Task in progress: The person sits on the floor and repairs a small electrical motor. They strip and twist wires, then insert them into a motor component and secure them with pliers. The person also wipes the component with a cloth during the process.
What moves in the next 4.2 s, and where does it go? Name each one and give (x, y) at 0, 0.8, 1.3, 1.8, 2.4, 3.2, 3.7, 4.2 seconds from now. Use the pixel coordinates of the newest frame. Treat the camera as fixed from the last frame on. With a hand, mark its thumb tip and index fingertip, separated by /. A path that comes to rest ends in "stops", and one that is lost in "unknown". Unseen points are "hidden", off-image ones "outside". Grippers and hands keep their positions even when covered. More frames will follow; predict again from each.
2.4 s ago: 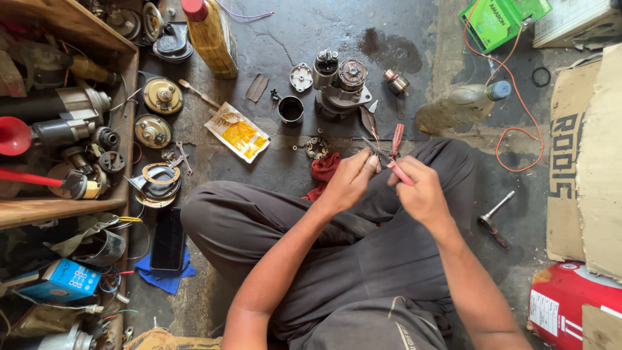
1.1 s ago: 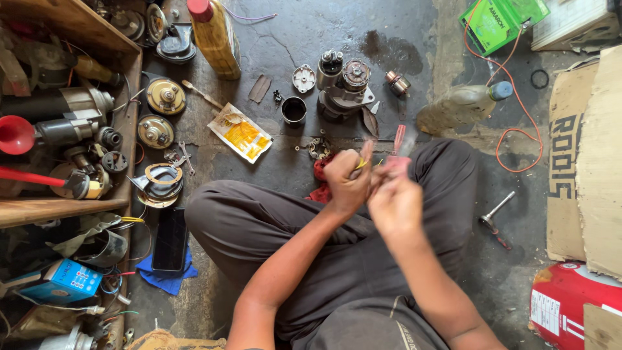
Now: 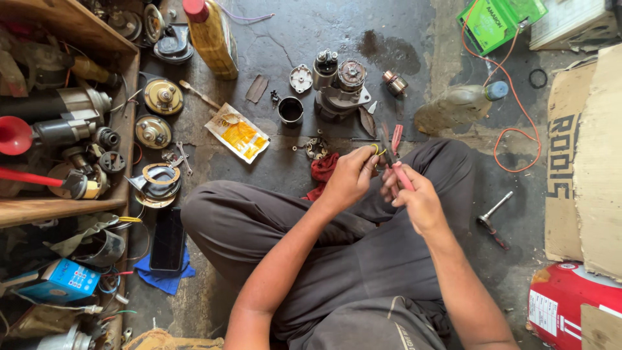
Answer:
red-handled pliers: (395, 161) (395, 170) (405, 160) (431, 131) (363, 148) stops
bundle of short yellow and black wires: (379, 152) (377, 165) (378, 162) (357, 167) (376, 153) (370, 155) (372, 158) (414, 157)
left hand: (376, 157)/(376, 154) (386, 177)/(375, 169) (393, 167)/(361, 175) (373, 157)/(346, 179) (376, 161)/(374, 165) (384, 161)/(381, 160) (364, 148)/(369, 146) (327, 126)/(324, 128)
right hand: (397, 200)/(388, 182) (408, 205)/(395, 181) (412, 201)/(406, 183) (431, 141)/(428, 146) (395, 141)/(377, 142) (398, 150)/(394, 146) (401, 154)/(396, 150) (442, 151)/(437, 149)

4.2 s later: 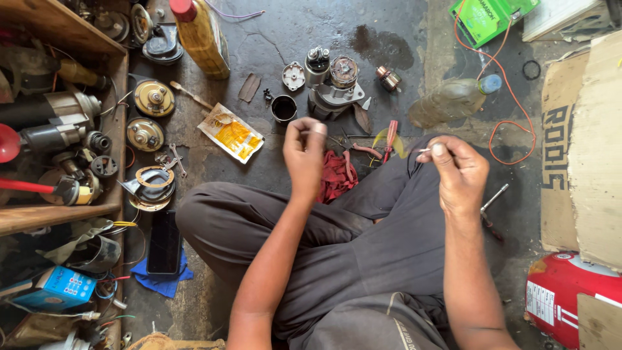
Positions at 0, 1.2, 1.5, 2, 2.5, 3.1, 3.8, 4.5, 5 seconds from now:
bundle of short yellow and black wires: (408, 153) (388, 153) (385, 158) (382, 164) (385, 161) (385, 163) (393, 169) (388, 173) (362, 184)
left hand: (321, 124)/(318, 125) (390, 172)/(382, 157) (389, 168)/(376, 159) (385, 167)/(385, 155) (377, 167)/(383, 153) (381, 166)/(379, 156) (385, 177)/(388, 163) (385, 175)/(385, 165) (375, 168)/(369, 172)
right hand: (436, 146)/(432, 144) (414, 159)/(407, 159) (413, 162)/(407, 161) (385, 181)/(389, 146) (394, 167)/(394, 167) (397, 174)/(390, 173) (397, 187)/(386, 190) (397, 169)/(397, 163) (385, 182)/(383, 173)

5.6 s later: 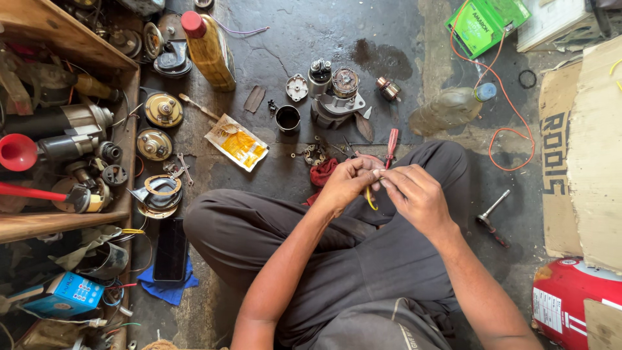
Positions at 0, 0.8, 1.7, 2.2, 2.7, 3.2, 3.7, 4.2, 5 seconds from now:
bundle of short yellow and black wires: (372, 190) (378, 173) (397, 194) (388, 183) (395, 184) (387, 166) (374, 161) (380, 150) (381, 153)
left hand: (378, 172)/(382, 169) (381, 175)/(378, 168) (392, 194)/(393, 182) (329, 138)/(329, 138) (398, 188)/(397, 172) (373, 166)/(378, 164) (367, 158)/(365, 165) (367, 154)/(370, 152) (372, 160)/(365, 160)
right hand: (385, 183)/(384, 171) (394, 179)/(393, 171) (402, 185)/(396, 185) (402, 181)/(396, 179) (404, 186)/(398, 182) (417, 164)/(414, 160) (380, 159)/(378, 153) (410, 142)/(416, 139) (427, 139)/(428, 144)

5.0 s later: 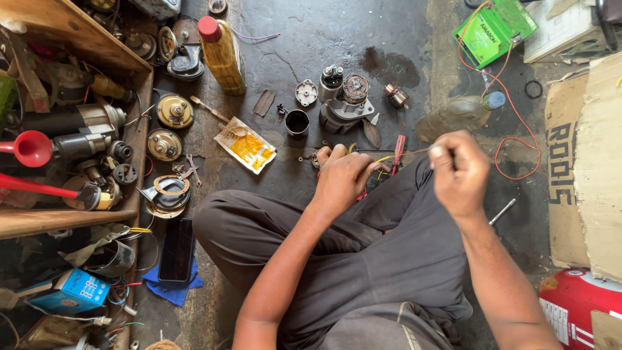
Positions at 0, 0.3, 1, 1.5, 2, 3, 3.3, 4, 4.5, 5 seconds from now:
bundle of short yellow and black wires: (389, 158) (398, 154) (409, 165) (409, 172) (400, 169) (397, 168) (402, 166) (394, 170) (398, 171) (406, 168)
left hand: (380, 166)/(372, 165) (368, 167)/(366, 174) (398, 179)/(407, 172) (397, 177)/(411, 172) (392, 176)/(390, 169) (385, 174)/(380, 169) (399, 179)/(397, 168) (393, 175)/(381, 170) (388, 176)/(389, 168) (393, 179)/(399, 167)
right hand: (436, 146)/(437, 150) (463, 132)/(461, 135) (424, 148)/(428, 148) (437, 142)/(442, 147) (424, 154)/(431, 155) (432, 151)/(436, 154) (446, 145)/(446, 152) (437, 152)/(439, 159) (422, 160)/(427, 164) (440, 149)/(442, 155)

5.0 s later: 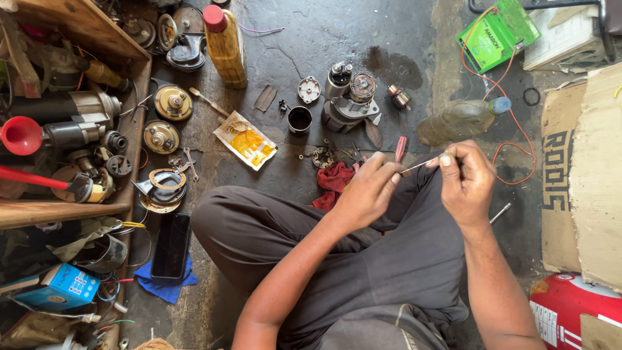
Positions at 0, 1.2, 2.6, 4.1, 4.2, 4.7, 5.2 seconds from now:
bundle of short yellow and black wires: (408, 169) (402, 172) (405, 171) (395, 173) (396, 170) (407, 173) (398, 173)
left hand: (395, 180)/(401, 168) (384, 178)/(390, 168) (402, 186)/(398, 172) (387, 175)/(380, 176) (388, 176)/(379, 174) (394, 183)/(398, 174) (396, 178)/(379, 174)
right hand: (444, 152)/(444, 158) (432, 160)/(436, 166) (441, 156)/(443, 162) (434, 162)/(438, 167) (437, 160)/(439, 165) (431, 161)/(434, 164) (431, 161)/(434, 165)

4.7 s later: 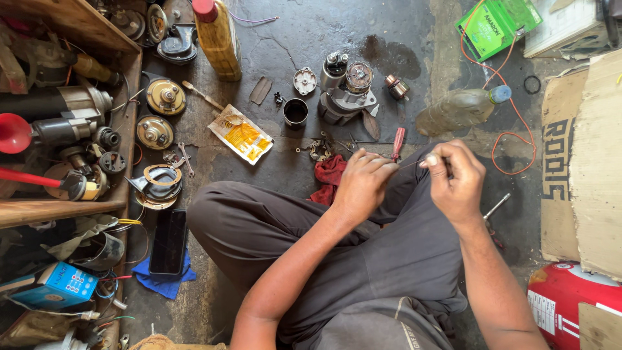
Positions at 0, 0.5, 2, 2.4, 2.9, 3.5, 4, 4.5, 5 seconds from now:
bundle of short yellow and black wires: (405, 165) (396, 165) (403, 166) (395, 166) (396, 167) (381, 176) (390, 167) (382, 174) (384, 178)
left hand: (393, 175)/(397, 166) (394, 170)/(377, 166) (389, 176)/(396, 162) (384, 169)/(378, 169) (394, 173)/(377, 171) (372, 153)/(380, 154) (385, 165)/(386, 161) (383, 163)/(389, 163) (385, 166)/(388, 178)
right hand: (430, 153)/(433, 156) (430, 152)/(433, 156) (434, 149)/(436, 157) (428, 151)/(431, 158) (433, 152)/(435, 158) (428, 179)/(439, 180) (384, 173)/(391, 167) (387, 180)/(385, 174) (388, 186)/(383, 182)

